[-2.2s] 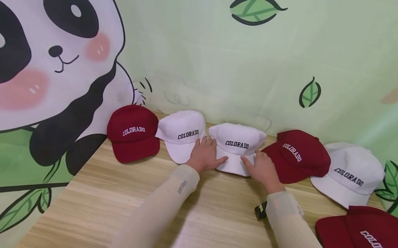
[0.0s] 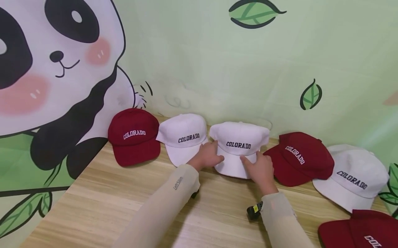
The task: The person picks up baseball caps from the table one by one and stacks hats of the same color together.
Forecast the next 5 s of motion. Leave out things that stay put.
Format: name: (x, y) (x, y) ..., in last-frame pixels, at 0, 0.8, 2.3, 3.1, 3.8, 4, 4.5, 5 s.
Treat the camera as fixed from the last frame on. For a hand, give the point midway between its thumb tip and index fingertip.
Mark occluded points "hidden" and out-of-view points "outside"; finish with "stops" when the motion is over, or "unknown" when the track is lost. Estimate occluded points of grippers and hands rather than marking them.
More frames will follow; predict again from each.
white Colorado baseball cap: (239, 147) (240, 145) (235, 162) (229, 175) (222, 187) (220, 188) (217, 184) (215, 183)
left hand: (216, 146) (218, 146) (211, 163) (204, 175) (195, 187) (193, 188) (192, 185) (192, 182)
right hand: (242, 152) (246, 151) (243, 170) (237, 183) (232, 196) (230, 198) (228, 194) (225, 191)

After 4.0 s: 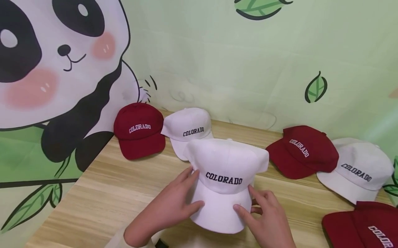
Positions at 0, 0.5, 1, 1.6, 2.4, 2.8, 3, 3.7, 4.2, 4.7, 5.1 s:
white Colorado baseball cap: (225, 180) (223, 176) (220, 175) (220, 179) (221, 186) (219, 189) (219, 190) (220, 191) (220, 191) (219, 191) (217, 186)
left hand: (198, 180) (198, 177) (197, 175) (198, 179) (199, 186) (200, 189) (201, 191) (200, 192) (200, 192) (199, 190) (195, 181)
right hand: (235, 190) (233, 187) (229, 183) (230, 189) (231, 196) (229, 199) (229, 199) (230, 201) (230, 201) (230, 198) (230, 192)

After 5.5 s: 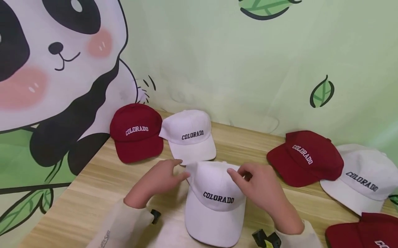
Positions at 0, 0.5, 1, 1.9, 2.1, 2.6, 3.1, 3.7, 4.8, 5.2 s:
white Colorado baseball cap: (189, 135) (189, 135) (189, 135) (190, 135) (190, 135) (190, 134) (191, 134) (192, 135) (194, 132) (194, 124)
left hand: (185, 163) (180, 153) (180, 152) (180, 152) (181, 153) (181, 151) (181, 151) (180, 149) (173, 140) (175, 136)
right hand: (227, 173) (220, 150) (218, 138) (214, 142) (212, 147) (206, 151) (205, 148) (209, 144) (209, 143) (210, 135)

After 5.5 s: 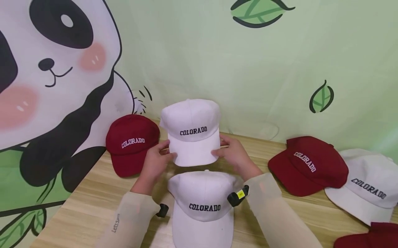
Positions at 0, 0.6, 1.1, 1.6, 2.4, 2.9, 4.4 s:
white Colorado baseball cap: (192, 132) (197, 131) (202, 137) (205, 148) (207, 162) (207, 175) (205, 200)
left hand: (173, 144) (175, 141) (178, 144) (178, 153) (180, 165) (179, 174) (180, 197)
right hand: (209, 142) (217, 141) (223, 145) (226, 155) (230, 166) (231, 177) (227, 199)

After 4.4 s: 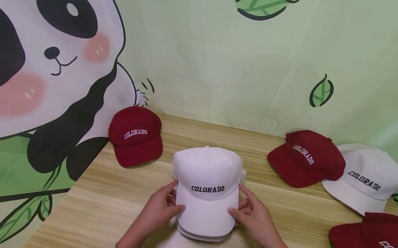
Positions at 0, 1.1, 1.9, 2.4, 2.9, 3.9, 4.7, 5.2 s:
left hand: (182, 188) (182, 195) (181, 195) (181, 197) (193, 203) (242, 214) (262, 211) (272, 200)
right hand: (228, 190) (223, 200) (223, 200) (226, 201) (232, 200) (272, 192) (312, 186) (322, 185)

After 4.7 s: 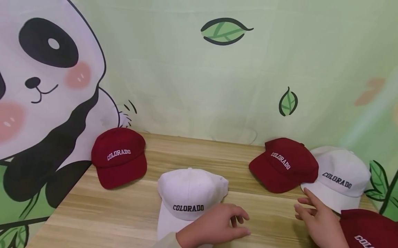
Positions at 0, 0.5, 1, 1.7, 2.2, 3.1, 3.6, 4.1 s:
left hand: (243, 218) (252, 206) (261, 197) (283, 197) (292, 197) (299, 193) (304, 189) (307, 189)
right hand: (290, 189) (299, 188) (309, 185) (321, 182) (324, 182) (328, 184) stops

